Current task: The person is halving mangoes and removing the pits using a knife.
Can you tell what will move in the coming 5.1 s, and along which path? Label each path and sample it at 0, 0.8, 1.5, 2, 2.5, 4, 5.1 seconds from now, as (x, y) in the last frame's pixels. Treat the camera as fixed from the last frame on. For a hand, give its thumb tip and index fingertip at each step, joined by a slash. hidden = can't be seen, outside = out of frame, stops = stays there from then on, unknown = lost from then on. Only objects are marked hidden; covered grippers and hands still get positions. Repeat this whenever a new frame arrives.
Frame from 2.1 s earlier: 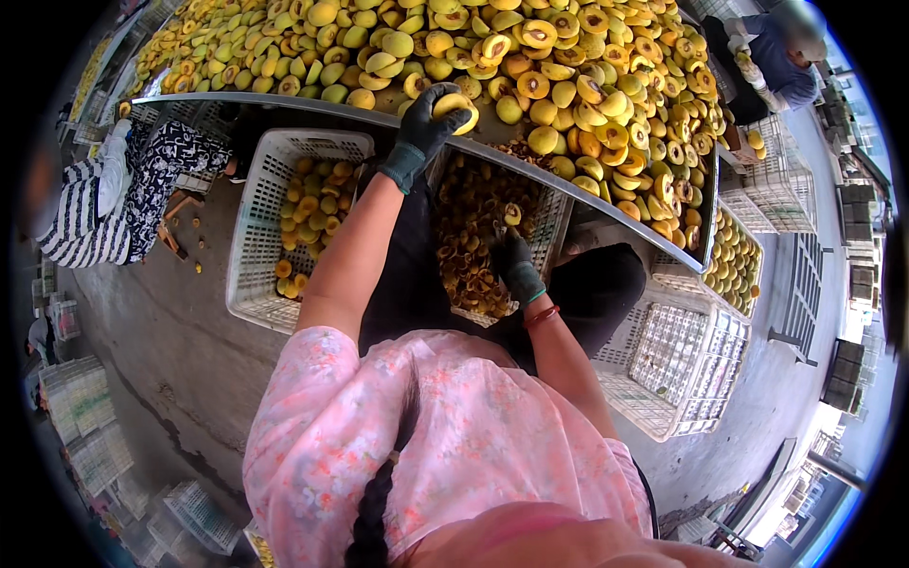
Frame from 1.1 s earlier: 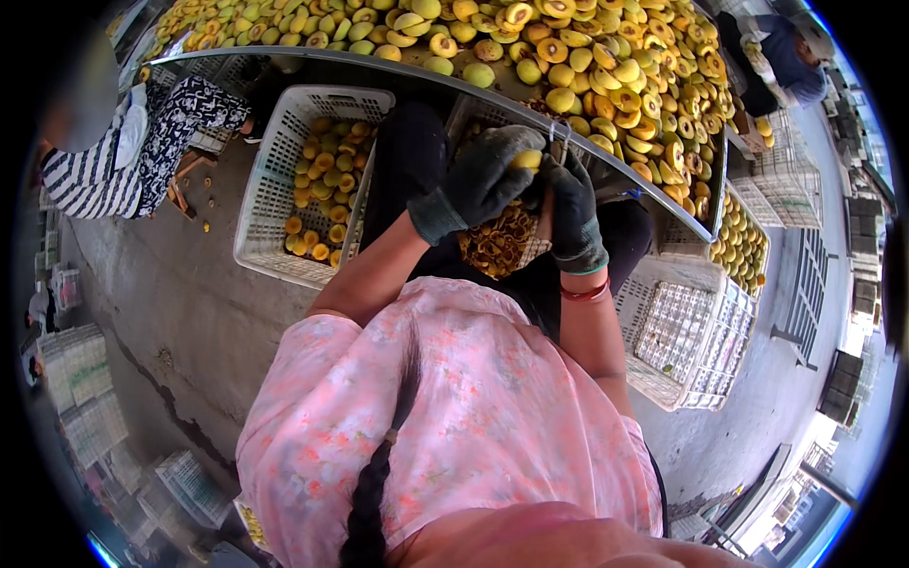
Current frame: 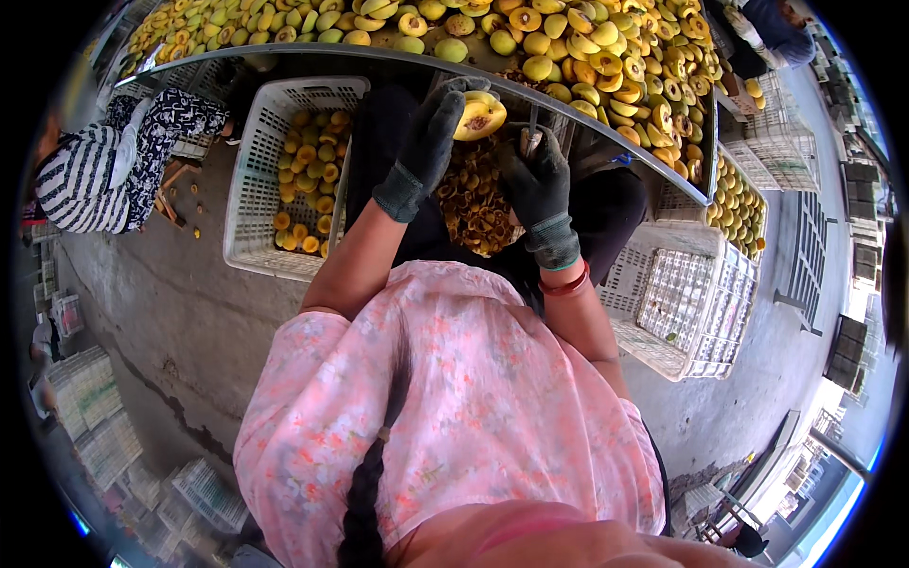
metal pitting knife: (531, 136) (528, 142) (497, 138) (489, 135) (485, 138) (477, 174) (487, 149)
yellow mango half: (479, 116) (489, 125) (469, 120) (474, 118) (479, 114) (483, 143) hidden
left hand: (456, 96)/(478, 92) (480, 109)/(494, 114) (448, 88)/(478, 96) (449, 85)/(481, 98) (456, 89)/(485, 94) (460, 101)/(504, 128) (301, 105)/(282, 99)
right hand: (505, 149)/(512, 130) (507, 137)/(521, 112) (486, 159)/(498, 142) (471, 165)/(480, 150) (467, 175)/(463, 155) (464, 222)/(448, 184) (474, 173)/(472, 160)

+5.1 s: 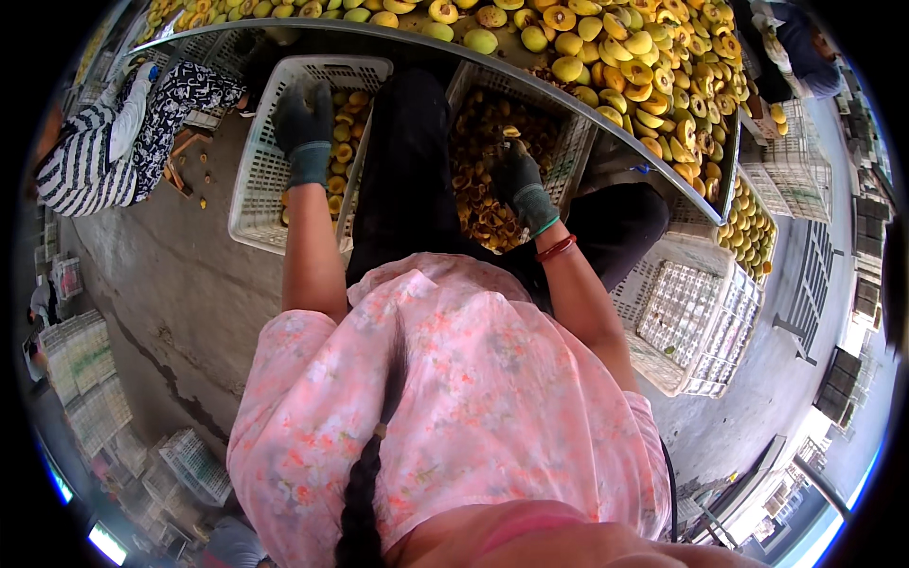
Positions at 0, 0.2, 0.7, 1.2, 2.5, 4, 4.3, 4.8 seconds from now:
metal pitting knife: (508, 145) (512, 141) (522, 155) (524, 129) (571, 131) (545, 154) (537, 157) (521, 172)
yellow-green mango half: (480, 41) (480, 41) (489, 35) (508, 63) (560, 85) (555, 128) (550, 129) (534, 151)
left hand: (324, 83)/(304, 75) (433, 41)/(415, 27) (492, 45)/(483, 23) (474, 47)/(507, 46) (553, 69)/(561, 65) (546, 124)/(554, 100) (535, 117)/(550, 103) (527, 129)/(541, 130)
right hand: (493, 168)/(493, 155) (498, 162)/(499, 152) (501, 175)/(510, 167) (504, 144)/(512, 146) (549, 142)/(550, 141) (516, 168)/(519, 162) (513, 171)/(511, 167) (503, 199)/(495, 193)

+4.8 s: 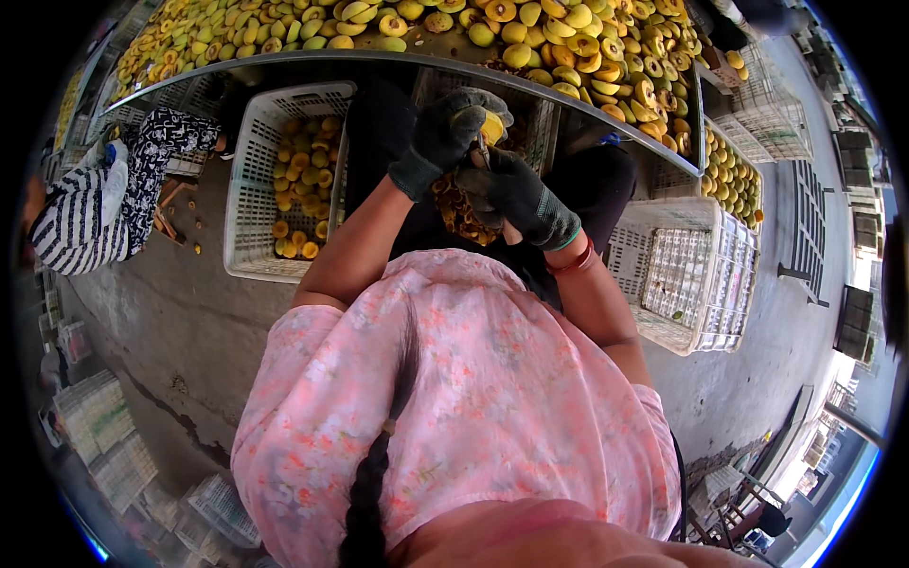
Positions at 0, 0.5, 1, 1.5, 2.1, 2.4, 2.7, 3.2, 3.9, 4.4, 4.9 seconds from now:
metal pitting knife: (481, 152) (482, 159) (471, 146) (481, 155) (491, 145) (489, 138) (493, 135) (490, 143) (486, 154) (494, 114) (490, 122)
green-skinned mango half: (389, 45) (389, 45) (389, 45) (389, 45) (389, 45) (389, 45) (389, 45) (389, 45) (436, 33) (466, 77) (478, 102)
left hand: (480, 111)/(495, 112) (481, 108)/(500, 113) (325, 101)/(312, 92) (466, 48)/(450, 40) (481, 47)/(478, 44) (492, 43)/(493, 41) (508, 72)/(508, 65) (498, 117)/(497, 113) (442, 22)/(439, 22) (447, 58)/(471, 59) (452, 71)/(491, 78)
right hand: (469, 180)/(461, 177) (467, 176)/(470, 180) (461, 165)/(463, 156) (473, 180)/(477, 173) (477, 155)/(485, 154) (477, 150)/(484, 147) (479, 149)/(483, 145) (464, 179)/(464, 172) (478, 172)/(481, 141) (480, 132)/(490, 128) (476, 148)/(479, 141)

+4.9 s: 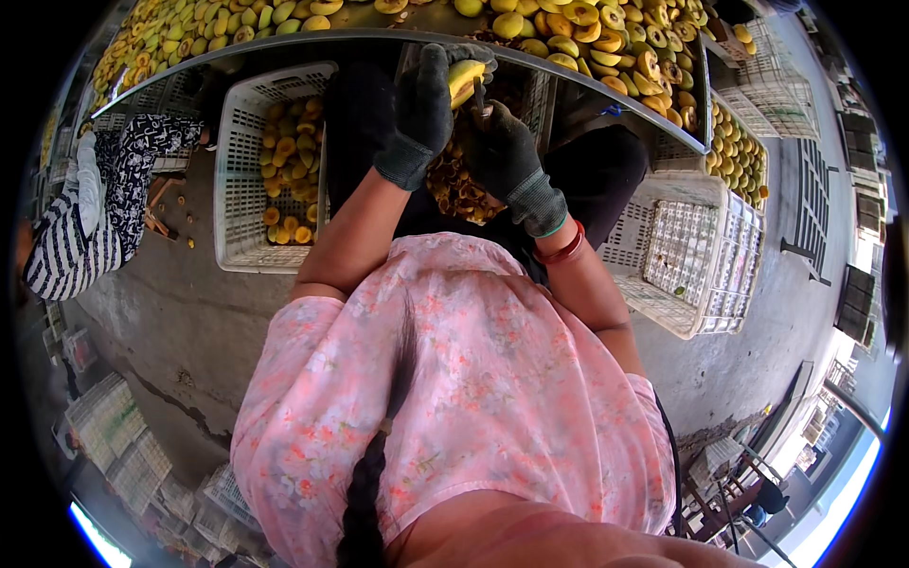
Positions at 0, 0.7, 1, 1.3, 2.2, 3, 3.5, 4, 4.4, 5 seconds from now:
metal pitting knife: (479, 102) (466, 135) (461, 142) (458, 143) (476, 142) (480, 97) (488, 113) (479, 121) (472, 133) (449, 140)
green-skinned mango half: (464, 81) (466, 102) (468, 109) (396, 72) hidden hidden hidden hidden hidden hidden
orange-yellow mango half: (391, 4) hidden hidden hidden (403, 5) (449, 77) (460, 84) (482, 91) (474, 101) hidden
left hand: (432, 49)/(478, 54) (426, 53)/(480, 81) (435, 60)/(485, 92) (333, 45)/(394, 43) (411, 7)/outside (445, 57)/(460, 50) (465, 75)/(463, 59) (464, 78)/(487, 73) (460, 81)/(480, 81) (271, 80)/(258, 78)
right hand: (465, 131)/(468, 124) (449, 155)/(449, 153) (445, 171)/(445, 168) (441, 166)/(444, 166) (459, 164)/(466, 166) (460, 121)/(467, 119) (466, 135)/(470, 132) (458, 155)/(457, 142) (453, 156)/(453, 157) (436, 161)/(433, 163)

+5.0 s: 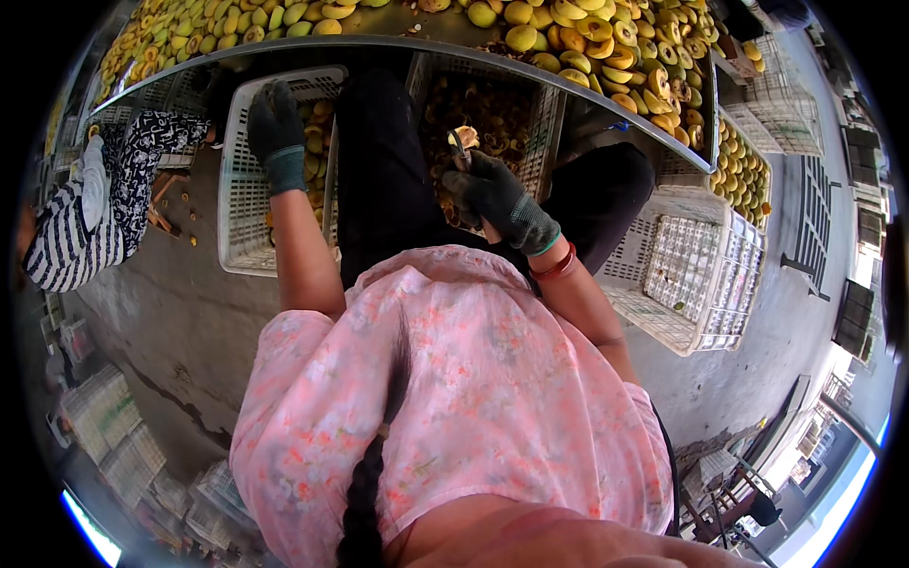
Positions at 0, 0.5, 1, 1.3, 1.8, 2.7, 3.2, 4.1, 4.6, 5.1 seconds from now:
metal pitting knife: (463, 156) (474, 145) (471, 147) (495, 114) (520, 44) (543, 63) (545, 81) (490, 109) (486, 104) (473, 109)
deep yellow mango half: (433, 4) outside (456, 14) (467, 29) (474, 34) (496, 84) (479, 77) (480, 87) (483, 86) (469, 91)
left hand: (285, 82)/(271, 79) (450, 5)/outside (464, 17)/(451, 8) (438, 17)/(464, 17) (466, 46)/(476, 29) (503, 110)/(502, 57) (470, 90)/(465, 45) (456, 85)/(472, 57) (472, 93)/(478, 58) (428, 62)/(471, 65)
right hand: (449, 176)/(445, 178) (457, 176)/(463, 174) (458, 169)/(468, 172) (479, 136)/(483, 138) (502, 53)/(493, 46) (512, 72)/(516, 55) (512, 91)/(512, 78) (469, 130)/(468, 118) (464, 151)/(458, 141) (453, 151)/(448, 133)

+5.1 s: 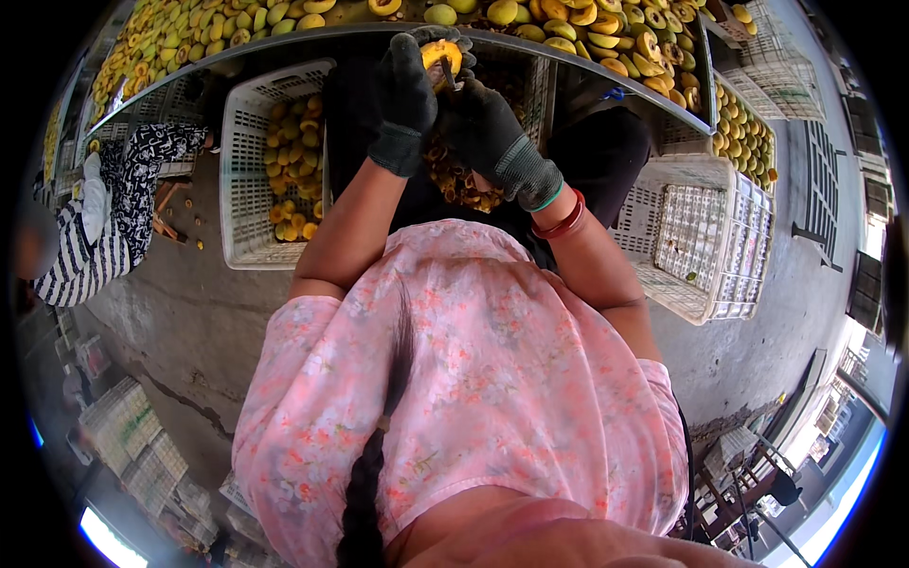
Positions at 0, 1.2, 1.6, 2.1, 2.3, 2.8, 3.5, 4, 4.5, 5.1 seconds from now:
metal pitting knife: (452, 80) (440, 100) (446, 109) (429, 108) (426, 132) (473, 94) (469, 100) (496, 65) (495, 86) (483, 78)
deep yellow mango half: (440, 60) (437, 75) (451, 86) (423, 63) (388, 56) hidden hidden hidden hidden hidden
yellow mango half: (384, 4) (384, 4) (384, 4) (384, 4) (384, 4) (384, 4) outside (451, 77) (436, 65) (461, 68)
left hand: (398, 38)/(443, 37) (396, 48)/(462, 56) (434, 60)/(470, 72) (378, 28)/(439, 36) (397, 49)/(400, 30) (270, 60)/(258, 57) (405, 1)/outside (462, 64)/(463, 55) (417, 42)/(443, 42) (442, 36)/(472, 32)
right hand: (435, 123)/(429, 107) (422, 135)/(414, 123) (440, 126)/(433, 141) (412, 138)/(408, 123) (418, 147)/(419, 132) (463, 113)/(471, 105) (465, 116)/(474, 112) (476, 69)/(490, 49) (480, 95)/(486, 71) (469, 104)/(481, 90)

